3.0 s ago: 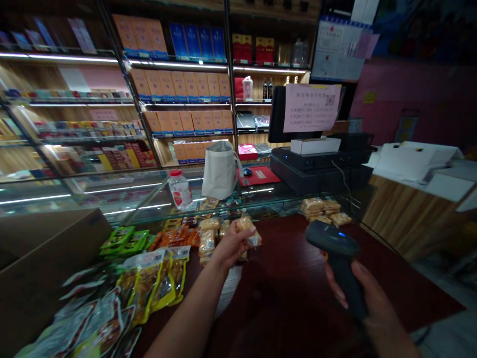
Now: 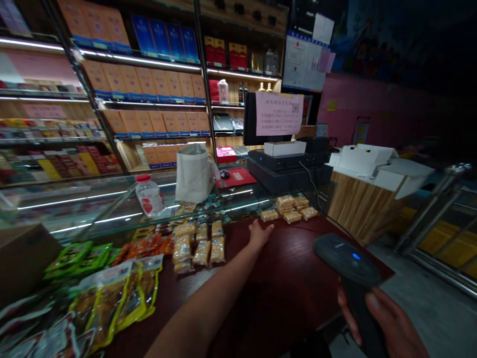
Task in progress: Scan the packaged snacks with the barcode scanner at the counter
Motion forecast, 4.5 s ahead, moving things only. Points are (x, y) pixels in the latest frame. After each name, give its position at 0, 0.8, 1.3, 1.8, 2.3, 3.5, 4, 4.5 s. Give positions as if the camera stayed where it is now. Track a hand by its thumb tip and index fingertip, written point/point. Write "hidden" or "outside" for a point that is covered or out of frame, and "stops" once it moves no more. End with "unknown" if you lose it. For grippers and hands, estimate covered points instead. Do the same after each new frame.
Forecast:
black handheld barcode scanner: (352, 277) (320, 268) (308, 266) (298, 273) (281, 286) (337, 264) (346, 267) (332, 264)
clear-wrapped golden snack bar: (218, 250) (226, 259) (225, 258) (224, 251) (222, 250) (272, 225) stops
left hand: (271, 230)/(259, 220) (224, 272)/(225, 256) (229, 268)/(224, 253) (221, 261)/(217, 245) (216, 258)/(213, 242) (268, 228)/(263, 223) (273, 225)/(263, 222) (200, 253)/(185, 241)
right hand: (359, 291)/(339, 297) (324, 280)/(313, 279) (311, 276)/(302, 276) (300, 283)/(293, 287) (286, 299)/(284, 305) (342, 274)/(330, 282) (353, 278)/(340, 287) unknown

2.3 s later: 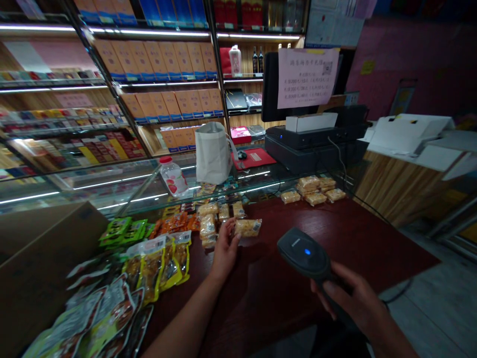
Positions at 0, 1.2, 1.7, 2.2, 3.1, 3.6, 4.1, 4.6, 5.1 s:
black handheld barcode scanner: (312, 266) (378, 249) (390, 253) (372, 248) (344, 241) (346, 243) (342, 242) (328, 247) (309, 259)
clear-wrapped golden snack bar: (247, 228) (293, 206) stops
clear-wrapped golden snack bar: (208, 227) (208, 227) (208, 227) (210, 226) (213, 226) (221, 230) (251, 262) (249, 254) (245, 240)
left hand: (240, 234)/(235, 220) (289, 208)/(283, 202) (293, 204)/(283, 202) (223, 229)/(209, 218) (216, 232)/(210, 215) (228, 240)/(218, 225) (248, 276)/(244, 244) (250, 260)/(241, 245) (240, 245)/(232, 236)
right hand: (319, 279)/(314, 283) (386, 259)/(366, 266) (401, 264)/(381, 272) unknown

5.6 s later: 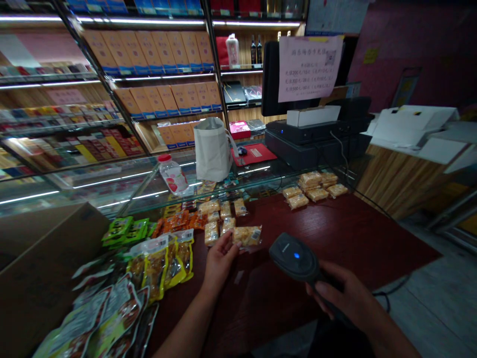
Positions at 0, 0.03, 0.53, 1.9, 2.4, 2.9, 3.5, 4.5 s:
black handheld barcode scanner: (303, 266) (302, 266) (312, 261) (396, 256) (333, 244) (315, 249) (294, 252) (288, 266)
clear-wrapped golden snack bar: (247, 236) (247, 236) (252, 235) (327, 204) stops
clear-wrapped golden snack bar: (227, 226) (227, 226) (227, 226) (227, 226) (227, 226) (246, 242) (241, 241) (239, 236)
left hand: (242, 243)/(235, 232) (242, 243)/(235, 232) (249, 241)/(240, 230) (321, 215)/(316, 217) (236, 239)/(231, 222) (240, 254)/(243, 237) (238, 239)/(231, 231) (236, 237)/(230, 230)
right hand: (310, 282)/(300, 269) (310, 282)/(300, 269) (321, 273)/(316, 277) (404, 267)/(380, 273) (344, 256)/(332, 259) (323, 260)/(314, 263) (300, 263)/(296, 270) (295, 279)/(291, 275)

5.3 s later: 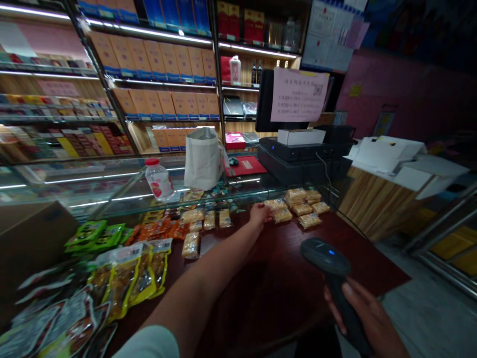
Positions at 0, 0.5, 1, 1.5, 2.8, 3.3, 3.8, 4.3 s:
black handheld barcode scanner: (332, 271) (334, 276) (312, 275) (292, 273) (278, 278) (269, 291) (269, 293) (308, 271)
clear-wrapped golden snack bar: (191, 245) (191, 245) (198, 251) (205, 258) (216, 252) (217, 251) (217, 250) (251, 235)
left hand: (271, 204)/(267, 204) (274, 202)/(268, 203) (212, 250)/(202, 233) (211, 280)/(209, 241) (214, 256)/(211, 241) (213, 255)/(212, 238) (215, 255)/(212, 240) (247, 237)/(241, 229)
right hand: (339, 283)/(325, 291) (344, 289)/(327, 300) unknown

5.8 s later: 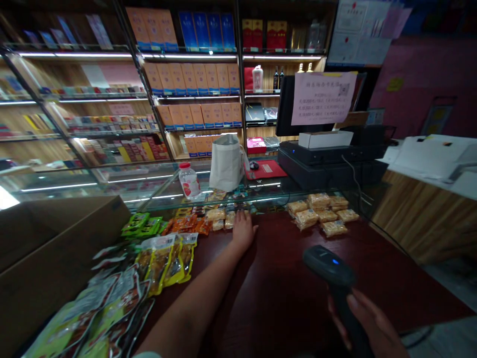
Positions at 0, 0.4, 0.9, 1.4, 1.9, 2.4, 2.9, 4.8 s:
black handheld barcode scanner: (335, 279) (327, 281) (320, 282) (309, 279) (306, 280) (299, 287) (300, 287) (370, 291)
clear-wrapped golden snack bar: hidden (252, 247) (256, 267) (249, 257) (248, 248) (246, 244) (247, 243) (314, 231)
left hand: (256, 227)/(252, 215) (257, 258)/(258, 240) (246, 275)/(252, 253) (251, 267)/(244, 251) (245, 252)/(241, 238) (243, 250)/(240, 235) (242, 249)/(238, 234) (246, 228)/(244, 222)
right hand: (344, 295)/(329, 297) (336, 293)/(323, 304) (327, 295)/(317, 300) (315, 289)/(307, 293) (311, 292)/(305, 303) (305, 300)/(300, 309) (305, 300)/(300, 311) (382, 304)/(362, 311)

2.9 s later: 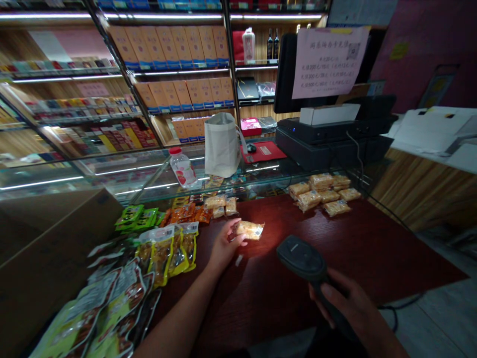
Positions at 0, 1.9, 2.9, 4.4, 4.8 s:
black handheld barcode scanner: (309, 270) (380, 268) (327, 260) (317, 262) (373, 260)
clear-wrapped golden snack bar: (250, 230) (319, 212) stops
clear-wrapped golden snack bar: (215, 202) (215, 202) (245, 233) (254, 232) (311, 215)
left hand: (245, 236)/(240, 220) (247, 214)/(245, 208) (250, 246)/(239, 233) (250, 236)/(243, 226) (303, 216)/(293, 212)
right hand: (317, 283)/(310, 291) (395, 281)/(371, 286) (335, 270)/(322, 274) (328, 273)/(317, 279) (382, 274)/(361, 275)

